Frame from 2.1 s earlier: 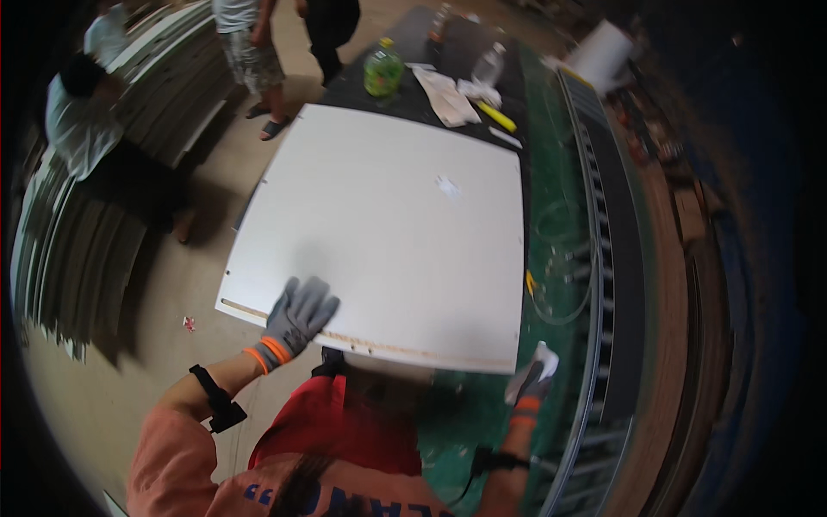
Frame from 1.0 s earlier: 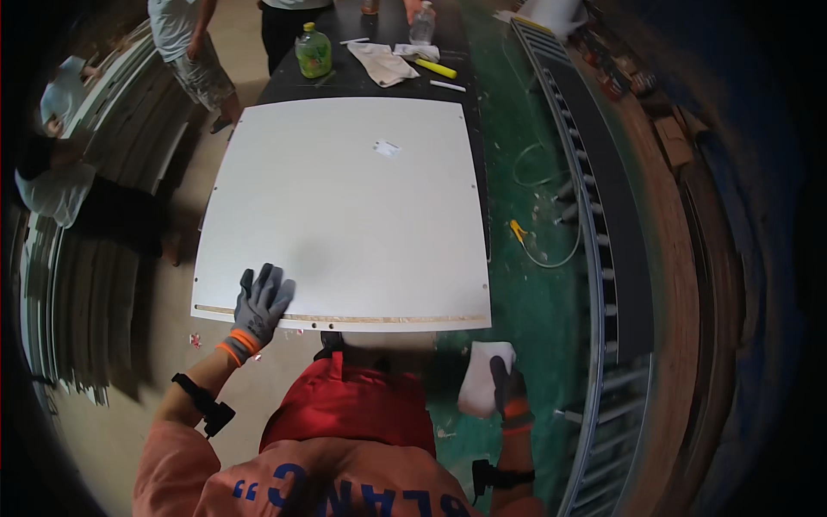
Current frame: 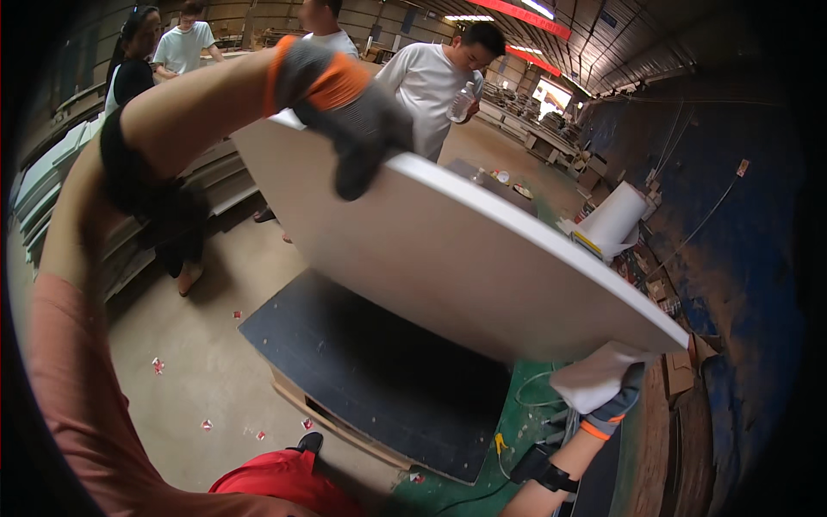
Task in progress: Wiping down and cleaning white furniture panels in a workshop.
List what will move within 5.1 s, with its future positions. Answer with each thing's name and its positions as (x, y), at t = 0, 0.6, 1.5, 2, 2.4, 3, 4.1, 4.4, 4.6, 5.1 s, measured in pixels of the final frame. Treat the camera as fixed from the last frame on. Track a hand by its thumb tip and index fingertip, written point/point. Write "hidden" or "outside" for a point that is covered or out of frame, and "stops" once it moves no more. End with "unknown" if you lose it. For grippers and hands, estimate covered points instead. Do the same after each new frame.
large white furniture panel: (446, 265) (439, 185) (353, 346) (338, 370) (337, 387) (360, 393) (353, 372) (354, 361) (359, 356) (362, 353)
white wiping cloth: (598, 376) (596, 301) (479, 370) (468, 371) (516, 385) (349, 496) (434, 454) (466, 349) (479, 332) (470, 337)
left hand: (355, 201)/(388, 183) (309, 206)/(317, 198) (230, 306)/(226, 313) (224, 325)/(226, 317) (226, 322)/(226, 321) (321, 321)/(326, 298) (395, 360)/(395, 332) (394, 365)/(393, 339) stops
right hand: (626, 371)/(632, 349) (629, 286)/(617, 272) (500, 347)/(489, 348) (492, 355)/(480, 355) (547, 381)/(531, 370) (348, 502)/(371, 492) (414, 457)/(448, 441) (452, 348)/(473, 335) (461, 330)/(481, 321) (454, 327)/(474, 321)

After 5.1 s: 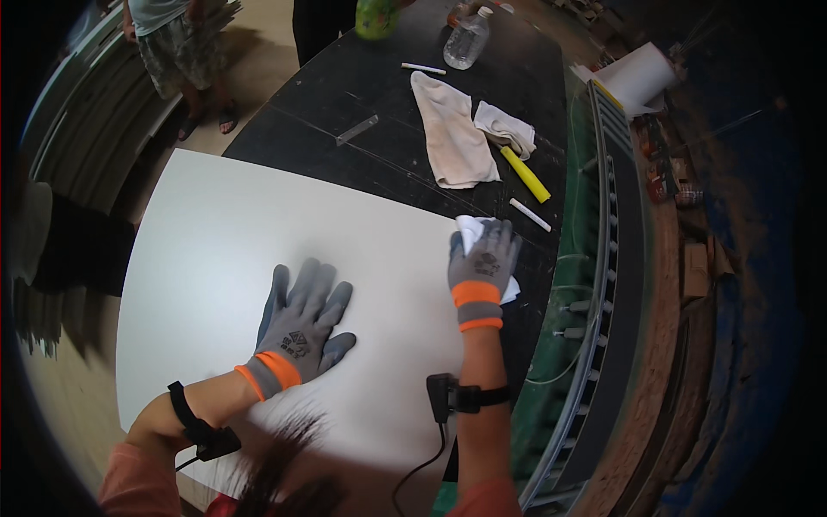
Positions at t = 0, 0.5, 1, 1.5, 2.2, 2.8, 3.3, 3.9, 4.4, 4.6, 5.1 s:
large white furniture panel: (297, 323) (305, 326) (313, 328) (310, 327) (315, 336) (278, 342) (258, 311) (257, 299) (260, 296) (253, 296) (240, 291)
white wiping cloth: (482, 249) (443, 240) (487, 250) (484, 247) (427, 480) (494, 243) (230, 162) (250, 170) (244, 165) (196, 160) (316, 187)
right hand: (455, 235)/(488, 220) (407, 234)/(444, 214) (449, 240)/(482, 222) (457, 252)/(486, 230) (399, 486)/(438, 459) (466, 239)/(500, 223) (204, 168)/(229, 137) (240, 172)/(242, 152) (218, 168)/(232, 148) (178, 165)/(189, 141) (305, 193)/(315, 168)

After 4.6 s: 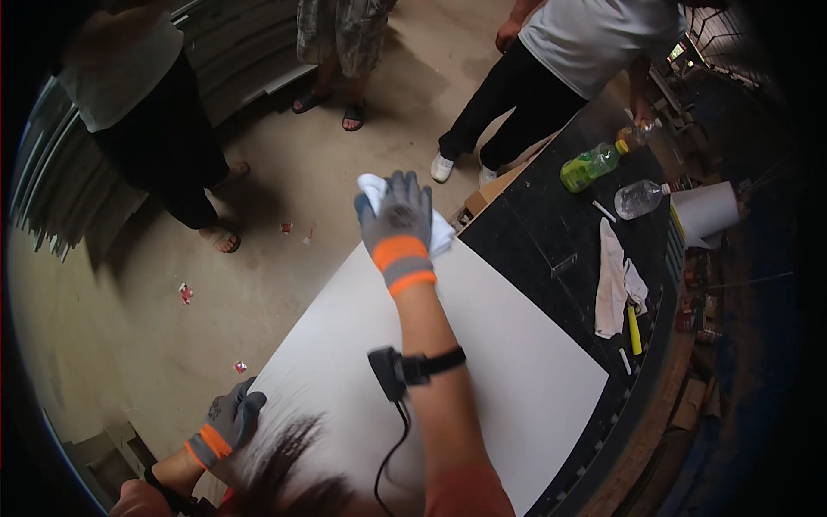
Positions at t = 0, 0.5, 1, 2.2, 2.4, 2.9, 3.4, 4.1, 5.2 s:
large white furniture panel: (420, 375) (414, 371) (413, 370) (425, 380) (416, 376) (427, 381) (426, 381) (433, 383) (408, 396)
white wiping cloth: (401, 211) (528, 311) (516, 298) (603, 370) (584, 357) (422, 225) (537, 335) (566, 346) (431, 217)
left hand: (257, 396)/(257, 385) (262, 403)/(266, 391) (263, 401)/(266, 387) (238, 381)/(240, 380) (245, 385)/(246, 381) (252, 385)/(256, 382) (236, 377)/(236, 375) (240, 372)/(240, 376) (221, 427)/(238, 430)
right hand: (374, 202)/(397, 182) (516, 311)/(530, 292) (505, 297)/(518, 279) (595, 365)/(613, 364) (572, 350)/(593, 349) (398, 229)/(436, 202) (521, 329)/(548, 318) (544, 329)/(569, 322) (393, 219)/(420, 189)

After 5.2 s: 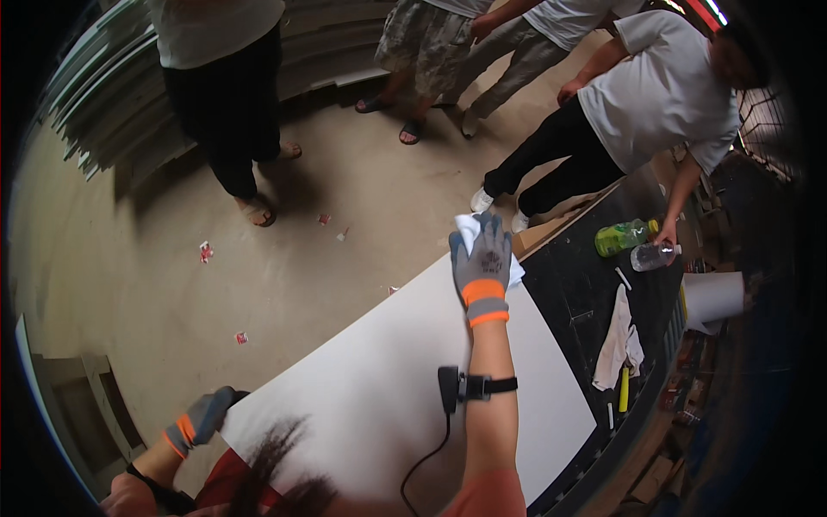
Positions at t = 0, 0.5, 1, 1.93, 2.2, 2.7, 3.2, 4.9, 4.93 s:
large white furniture panel: (420, 401) (419, 400) (407, 406) (385, 422) (373, 453) (355, 470) (408, 452) (449, 423) (445, 423)
white wiping cloth: (481, 246) (477, 241) (407, 293) (250, 424) (375, 335) (266, 426) (269, 397) (248, 412) (249, 417)
left hand: (229, 395)/(243, 401) (236, 394)/(245, 415) (232, 404)/(257, 410) (202, 413)/(244, 410) (204, 416)/(254, 418) (229, 444)/(241, 411) (208, 404)/(249, 397) (191, 361)/(238, 383) (190, 361)/(239, 382)
right hand: (448, 239)/(475, 218) (445, 240)/(474, 218) (374, 308)/(394, 277) (242, 458)/(227, 410) (336, 355)/(350, 318) (262, 452)/(251, 415) (264, 405)/(258, 375) (229, 437)/(218, 400) (229, 438)/(218, 401)

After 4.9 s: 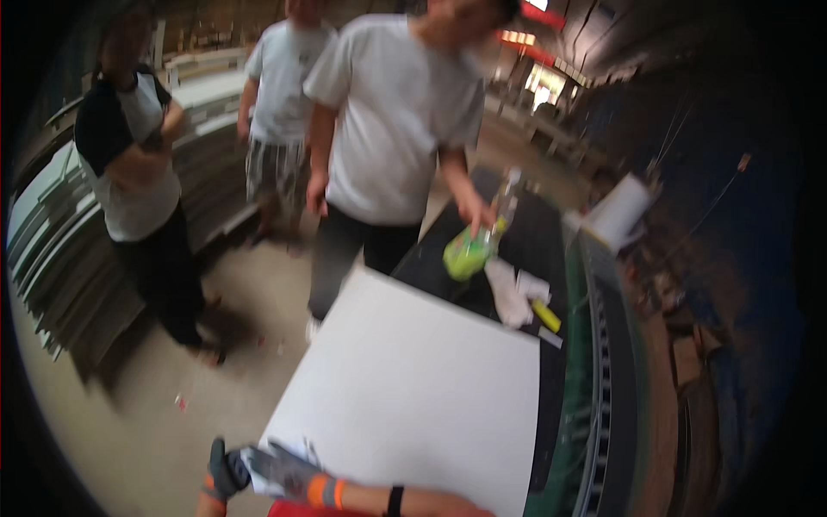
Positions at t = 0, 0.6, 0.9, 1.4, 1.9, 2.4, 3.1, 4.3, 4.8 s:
large white furniture panel: (413, 407) (412, 408) (414, 405) (417, 403) (400, 411) (370, 416) (364, 412) (378, 403) (410, 414)
white wiping cloth: (275, 468) (281, 467) (276, 471) (467, 509) (395, 498) (364, 498) (281, 460) (279, 427) outside
left hand: (215, 436)/(257, 445) (224, 429)/(263, 452) (217, 424)/(255, 445) (266, 431)/(276, 437) (258, 425)/(291, 443) (242, 423)/(284, 455) (244, 423)/(287, 455) (245, 427)/(283, 452) (273, 416)/(293, 431)
right hand: (268, 491)/(247, 466) (273, 497)/(252, 473) (265, 497)/(245, 464) (442, 515)/(462, 501) (367, 499)/(393, 480) (336, 497)/(357, 483) (269, 473)/(274, 447) (276, 428)/(287, 404) (492, 509)/(512, 509)

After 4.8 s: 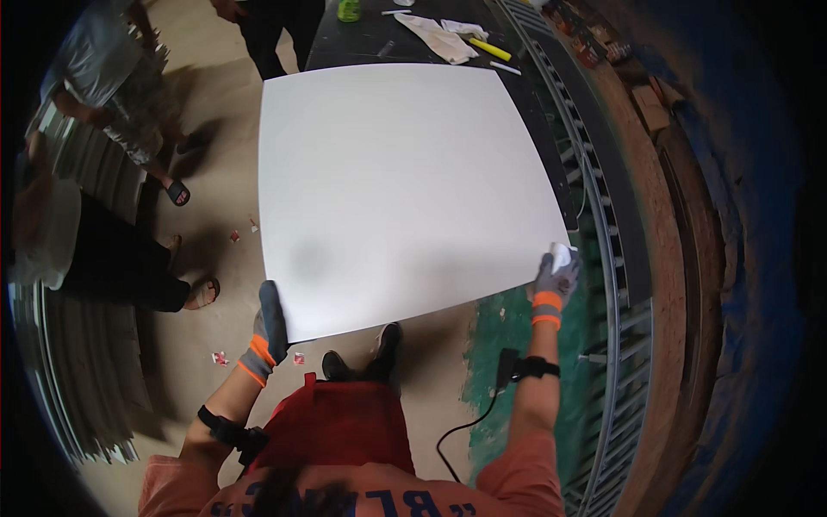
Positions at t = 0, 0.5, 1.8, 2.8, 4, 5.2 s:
large white furniture panel: (394, 187) (401, 190) (395, 195) (396, 201) (417, 197) (400, 184)
white wiping cloth: (557, 262) (462, 305) (446, 305) (424, 317) (584, 279) (530, 307)
right hand: (534, 257)/(553, 250) (446, 310)/(469, 281) (404, 327)/(421, 294) (408, 329)/(422, 295) (598, 264)/(590, 271) (532, 293)/(544, 286)

